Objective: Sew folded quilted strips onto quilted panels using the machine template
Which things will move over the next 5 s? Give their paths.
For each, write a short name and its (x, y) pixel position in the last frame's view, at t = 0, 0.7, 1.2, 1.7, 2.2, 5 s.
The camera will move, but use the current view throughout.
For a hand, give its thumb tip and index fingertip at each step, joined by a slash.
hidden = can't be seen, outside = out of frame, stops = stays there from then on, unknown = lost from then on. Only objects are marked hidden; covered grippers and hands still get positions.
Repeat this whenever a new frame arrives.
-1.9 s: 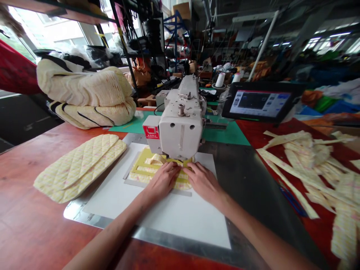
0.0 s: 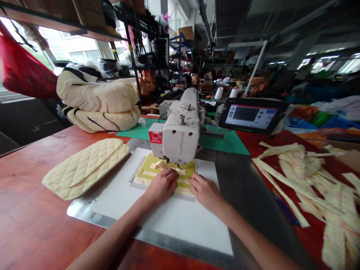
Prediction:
yellow quilted panel with strap: (163, 176) (198, 185) (198, 185) (239, 190) hidden hidden
yellow quilted panel: (85, 166) (85, 166) (85, 166) (85, 166) (85, 166) (194, 222)
left hand: (176, 181)/(181, 179) (169, 208)/(173, 201) (172, 204)/(172, 210) (161, 207)/(157, 227) (182, 230)/(175, 217) (161, 249)/(176, 226)
right hand: (193, 183)/(187, 182) (242, 182)/(260, 200) (229, 194)/(235, 192) (265, 196)/(273, 206) unknown

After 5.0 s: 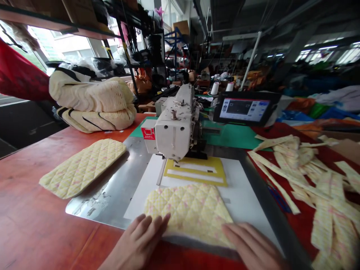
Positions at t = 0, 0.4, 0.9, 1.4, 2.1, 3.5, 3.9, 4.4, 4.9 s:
yellow quilted panel: (188, 214) (197, 189) (194, 179) (194, 178) stops
left hand: (156, 239)/(170, 218) (171, 203)/(178, 195) (170, 191)/(178, 188) (166, 193)/(170, 188) stops
right hand: (244, 246)/(221, 232) (242, 210)/(223, 199) (233, 197)/(222, 191) (229, 195)/(221, 189) (229, 198)/(220, 192) (227, 199)/(220, 196) (226, 200)/(222, 197) (228, 202)/(223, 200) (230, 200)/(227, 202)

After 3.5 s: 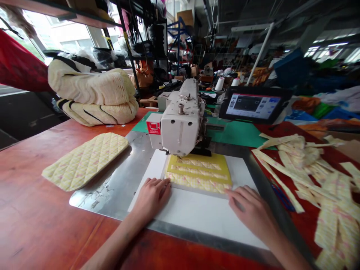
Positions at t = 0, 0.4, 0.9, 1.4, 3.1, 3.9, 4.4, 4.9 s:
yellow fabric strip: hidden hidden hidden hidden (315, 147) (221, 161) (216, 203) (200, 235)
left hand: (169, 186)/(172, 182) (169, 188)/(173, 182) (168, 188)/(173, 184) (169, 188)/(174, 183) (168, 190)/(171, 177) (225, 161)/(219, 170) (219, 216)/(216, 225) (198, 192)/(195, 190)
right hand: (231, 197)/(225, 193) (231, 197)/(226, 195) (232, 199)/(227, 197) (235, 198)/(230, 199) (313, 148)/(314, 150) (294, 216)/(293, 220) (241, 192)/(230, 179) (203, 212)/(199, 215)

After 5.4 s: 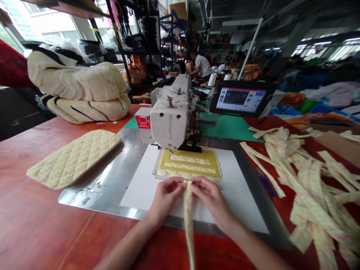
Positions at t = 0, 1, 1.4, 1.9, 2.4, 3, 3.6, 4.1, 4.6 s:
yellow fabric strip: (188, 224) (194, 229) (200, 228) (210, 171) (197, 161) (194, 160) (196, 160) (199, 158) (195, 160)
left hand: (187, 184)/(187, 183) (189, 187)/(186, 187) (188, 185)/(182, 185) (181, 185)/(182, 184) (158, 180)/(164, 177) (169, 164)/(175, 158) (169, 165)/(175, 159) (170, 164)/(175, 161) (165, 168)/(170, 164)
right hand: (189, 184)/(190, 184) (192, 184)/(191, 187) (189, 184)/(186, 188) (184, 164)/(179, 169) (175, 161)/(171, 163) (179, 164)/(169, 158) (193, 168)/(179, 159) (191, 166)/(183, 156) (187, 169)/(178, 158)

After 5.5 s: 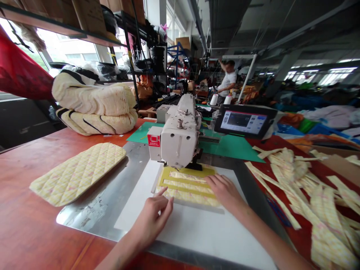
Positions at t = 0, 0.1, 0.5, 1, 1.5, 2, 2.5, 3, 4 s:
yellow fabric strip: (198, 180) (190, 178) (168, 176) (160, 173) (158, 173) (158, 173) (158, 173) (159, 173) (161, 167)
right hand: (214, 183)/(205, 182) (209, 183)/(199, 181) (189, 182)/(180, 183) (174, 179)/(173, 178) (174, 182)/(174, 182) (176, 181)/(174, 183) (173, 183)/(173, 185) (176, 183)/(175, 185) (196, 173)/(195, 175)

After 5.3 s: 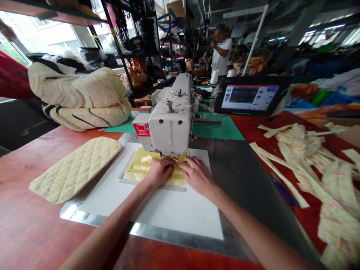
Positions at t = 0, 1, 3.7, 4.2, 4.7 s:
yellow quilted panel: (156, 169) (156, 169) (226, 173) (305, 159) outside
yellow fabric strip: (157, 160) (160, 160) (216, 162) (261, 148) outside
left hand: (171, 166)/(178, 165) (172, 171)/(178, 166) (161, 204)/(156, 195) (195, 221)/(186, 178) outside
right hand: (185, 170)/(177, 167) (190, 169)/(180, 166) (253, 173)/(253, 178) (302, 156)/(309, 171) (151, 253)/(153, 257)

